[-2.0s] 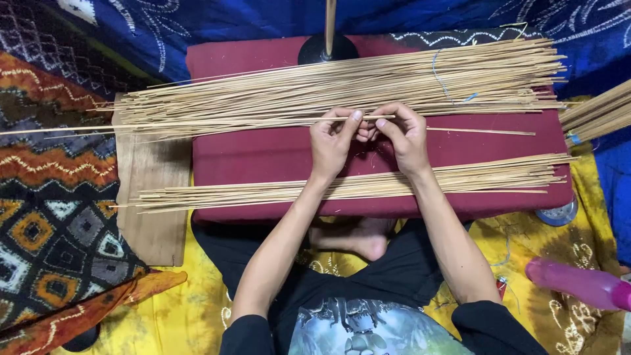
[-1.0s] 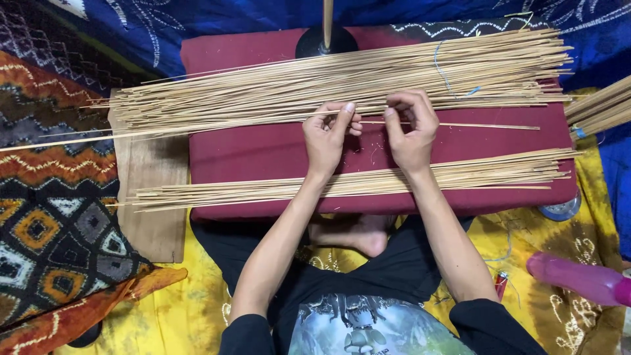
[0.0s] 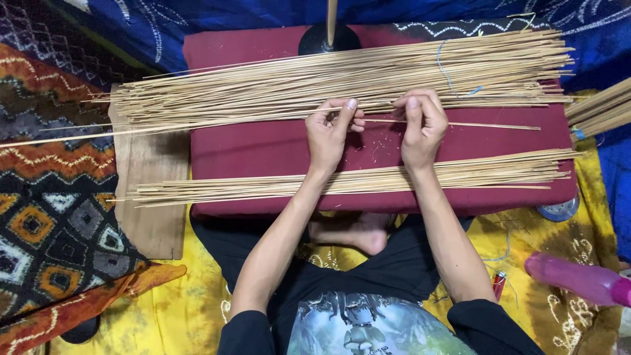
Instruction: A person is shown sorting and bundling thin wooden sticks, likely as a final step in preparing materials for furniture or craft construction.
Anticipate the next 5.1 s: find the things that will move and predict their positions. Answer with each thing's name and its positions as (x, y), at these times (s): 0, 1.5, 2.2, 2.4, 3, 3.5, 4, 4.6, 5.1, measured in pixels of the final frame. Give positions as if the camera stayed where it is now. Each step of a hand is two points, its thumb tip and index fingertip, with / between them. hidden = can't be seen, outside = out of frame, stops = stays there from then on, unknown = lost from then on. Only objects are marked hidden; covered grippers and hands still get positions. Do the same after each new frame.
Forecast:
left hand: (352, 102)/(356, 103) (363, 109)/(366, 103) (365, 112)/(369, 106) (368, 114)/(371, 107) (370, 115)/(374, 108) (380, 113)/(382, 104) (369, 109)/(370, 104) stops
right hand: (409, 96)/(392, 105) (396, 106)/(396, 96) (428, 98)/(407, 108) (395, 109)/(392, 106) (393, 110)/(393, 108) (399, 104)/(396, 101) (411, 107)/(412, 103) (438, 101)/(413, 119) (407, 107)/(403, 105)

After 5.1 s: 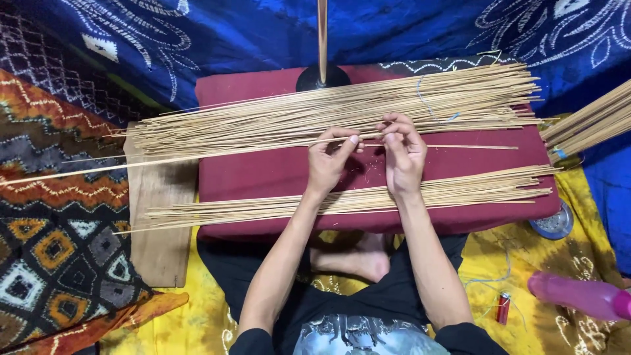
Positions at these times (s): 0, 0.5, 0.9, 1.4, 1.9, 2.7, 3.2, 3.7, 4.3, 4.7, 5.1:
thin wooden stick: (187, 158) (185, 129) (223, 123) (306, 172) (365, 205) hidden hidden hidden hidden hidden hidden
small bundle of thin wooden sticks: (350, 201) (350, 201) (350, 201) (350, 201) (350, 201) (352, 204) (352, 212) (353, 238) (350, 199) (350, 203) (345, 207)
thin wooden stick: (369, 145) (369, 145) (369, 145) (369, 145) (369, 145) (369, 145) (369, 145) (369, 145) (369, 145) (369, 145) (337, 165)
left hand: (354, 137)/(357, 132) (337, 129)/(340, 126) (254, 119)/(255, 123) (131, 205)/(138, 204) (186, 225)/(196, 247) (318, 227)/(313, 204) (324, 240)/(321, 213) (312, 252)/(312, 244) (316, 217)/(315, 194) (325, 215)/(320, 191) (326, 204)/(320, 191)
right hand: (386, 134)/(382, 132) (410, 128)/(406, 125) (428, 125)/(424, 122) (475, 135)/(501, 116) (555, 181)/(561, 174) (540, 181)/(544, 167) (427, 232)/(440, 191) (471, 242)/(467, 232) (434, 204)/(440, 179) (436, 165)/(431, 157) (442, 160)/(444, 158)

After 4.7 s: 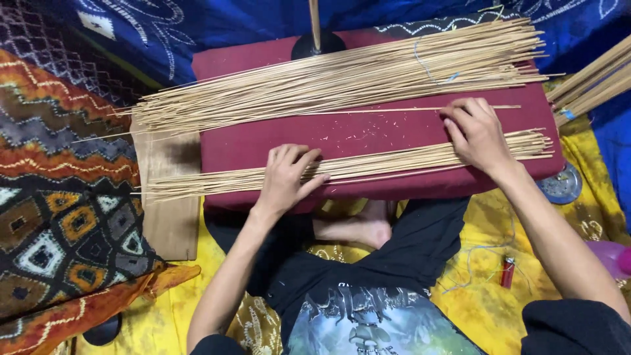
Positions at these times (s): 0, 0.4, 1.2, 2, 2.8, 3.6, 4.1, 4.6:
thin wooden stick: (343, 111) (340, 117) (239, 128) (211, 145) (211, 147) (222, 140) (222, 137) (217, 139)
left hand: (327, 177)/(321, 152) (328, 165)/(322, 151) (312, 122)/(315, 119) (316, 126)/(317, 121) stops
right hand: (445, 122)/(440, 113) (452, 116)/(454, 114) (375, 123)/(376, 120) (377, 116)/(383, 101) (383, 115)/(378, 108) (395, 111)/(399, 100) (391, 109)/(392, 106) (402, 109)/(403, 102)

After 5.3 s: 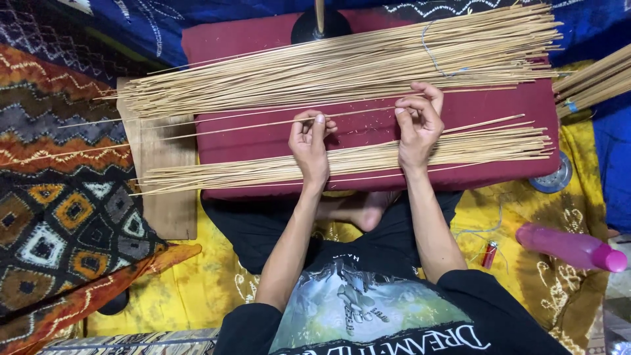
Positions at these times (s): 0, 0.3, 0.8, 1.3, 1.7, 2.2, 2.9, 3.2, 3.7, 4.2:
right hand: (397, 105)/(396, 105) (394, 108)/(393, 109) (415, 103)/(409, 92) (399, 103)/(399, 103) (438, 97)/(413, 105) (406, 106)/(412, 94) (408, 101)/(424, 88) (401, 99)/(424, 83) (410, 98)/(400, 107) (404, 101)/(400, 106)

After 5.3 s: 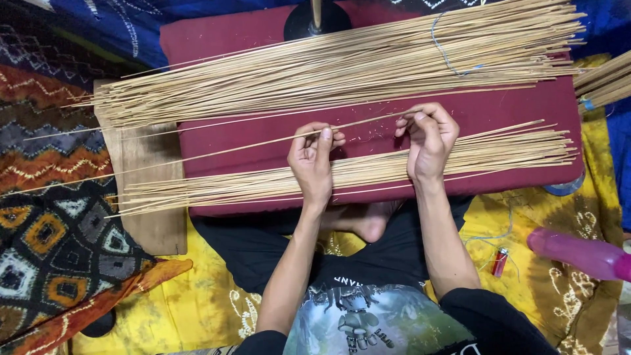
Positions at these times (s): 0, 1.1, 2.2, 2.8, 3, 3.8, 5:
right hand: (419, 113)/(410, 115) (424, 113)/(417, 112) (388, 132)/(390, 137) (411, 115)/(401, 127) (422, 114)/(406, 126) (409, 114)/(398, 129) (416, 116)/(402, 126)

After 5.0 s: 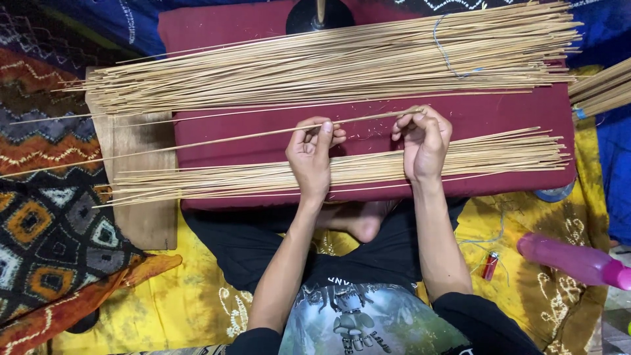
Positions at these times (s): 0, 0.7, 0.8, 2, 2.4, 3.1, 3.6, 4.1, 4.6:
thin wooden stick: (209, 143) (216, 144) (221, 143) (233, 138) (235, 134) (238, 140) (240, 133) (241, 125) (259, 141)
left hand: (328, 123)/(327, 118) (326, 124)/(328, 119) (329, 124)/(330, 120) (333, 128)/(338, 120) (337, 127)/(338, 122) (338, 128)/(338, 124) (324, 124)/(334, 137) (321, 121)/(312, 107) (334, 124)/(337, 121)
right hand: (418, 115)/(404, 124) (426, 107)/(420, 104) (413, 112)/(409, 108) (414, 112)/(407, 109) (415, 111)/(408, 109) (426, 107)/(416, 107) (440, 103)/(429, 103) (439, 101)/(429, 102) (408, 110)/(404, 109)

